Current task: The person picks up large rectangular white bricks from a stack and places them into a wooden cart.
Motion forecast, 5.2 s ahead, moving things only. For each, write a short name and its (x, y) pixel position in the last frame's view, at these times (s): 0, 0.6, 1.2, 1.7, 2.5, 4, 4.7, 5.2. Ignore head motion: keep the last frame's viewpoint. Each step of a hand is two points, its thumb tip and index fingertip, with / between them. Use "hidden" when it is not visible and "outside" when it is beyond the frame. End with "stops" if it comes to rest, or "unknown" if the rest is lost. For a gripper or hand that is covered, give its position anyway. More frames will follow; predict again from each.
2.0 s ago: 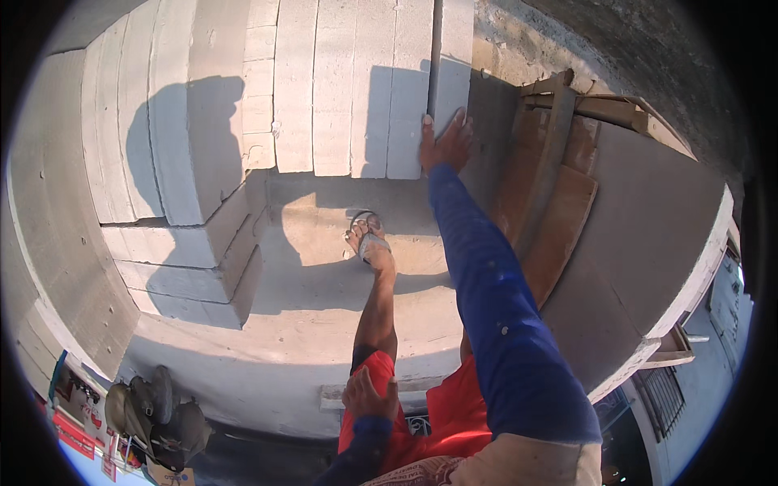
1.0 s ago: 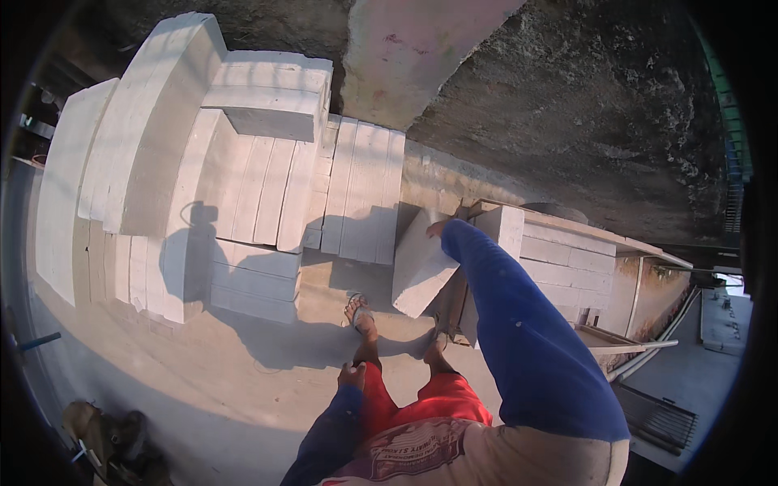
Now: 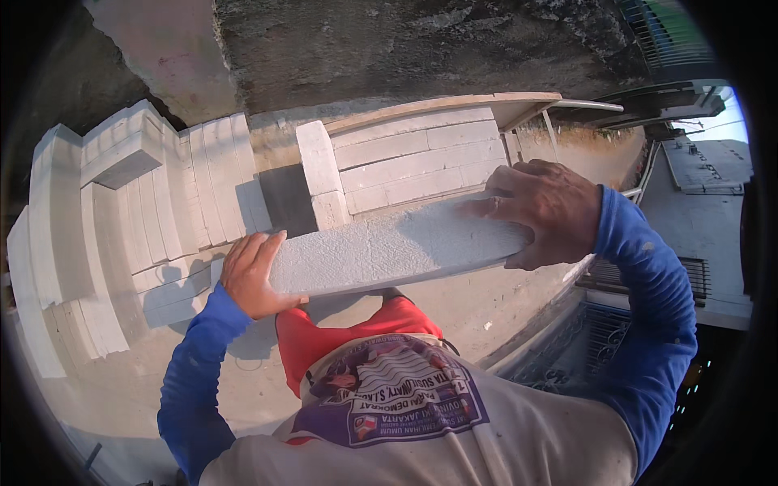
large white rectangular brick: (395, 247) (477, 197) (442, 210) (438, 209) (405, 211) stops
large white rectangular brick: (247, 174) (247, 174) (247, 174) (247, 174) (247, 174) (247, 166) (221, 222) (232, 273)
left hand: (298, 298)/(282, 231) (441, 217)/(438, 176) (405, 231)/(395, 204) (411, 227)/(384, 196) (390, 275)/(370, 272) (302, 332)/(279, 337) (266, 298)/(249, 297) (248, 307)/(223, 248)
right hand: (518, 258)/(467, 209) (556, 204)/(541, 176) (497, 210)/(478, 192) (508, 185)/(508, 187) (395, 212)/(388, 191) (272, 215)/(281, 188) (242, 203)/(248, 178) (383, 266)/(315, 205)

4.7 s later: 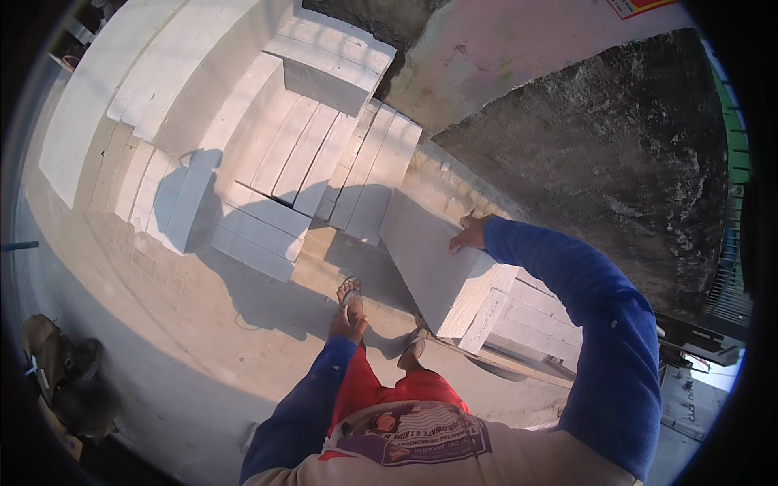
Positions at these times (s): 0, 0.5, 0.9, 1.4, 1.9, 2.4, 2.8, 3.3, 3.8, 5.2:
large white rectangular brick: (438, 259) (532, 366) (595, 372) (563, 363) (552, 349) (551, 350) (571, 361) (557, 363) (527, 357) (530, 351)
left hand: (369, 320)/(346, 303) (421, 353)/(442, 293) (551, 365)/(583, 332) (540, 367)/(555, 338) (527, 359)/(542, 329) (529, 361)/(543, 331) (558, 374)/(568, 346) (541, 375)/(552, 346) (513, 368)/(513, 345) (374, 390)/(350, 391)
right hand: (457, 255)/(461, 230) (582, 399)/(572, 344) (626, 399)/(641, 367) (595, 388)/(601, 360) (591, 375)/(594, 348) (588, 377)/(592, 350) (619, 382)/(621, 357) (602, 387)/(604, 364) (564, 383)/(568, 362) (631, 374)/(627, 370)

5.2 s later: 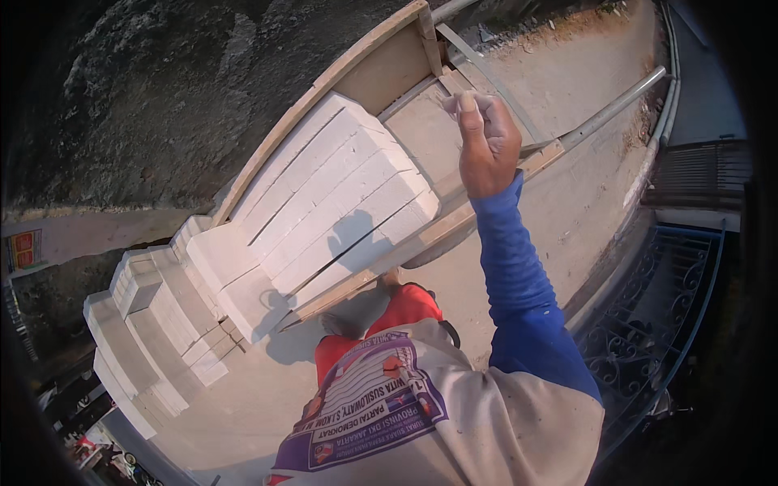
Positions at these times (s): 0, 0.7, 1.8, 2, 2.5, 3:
left hand: (310, 386)/(310, 395) (304, 408)/(305, 405) (233, 413)/(241, 416) (175, 396)/(175, 402) (144, 368)/(136, 377) (146, 370)/(133, 369)
right hand: (455, 108)/(450, 111) (306, 312)/(304, 288) (216, 360)/(209, 347) (202, 352)/(199, 339) (301, 381)/(307, 375) (300, 417)/(309, 411)

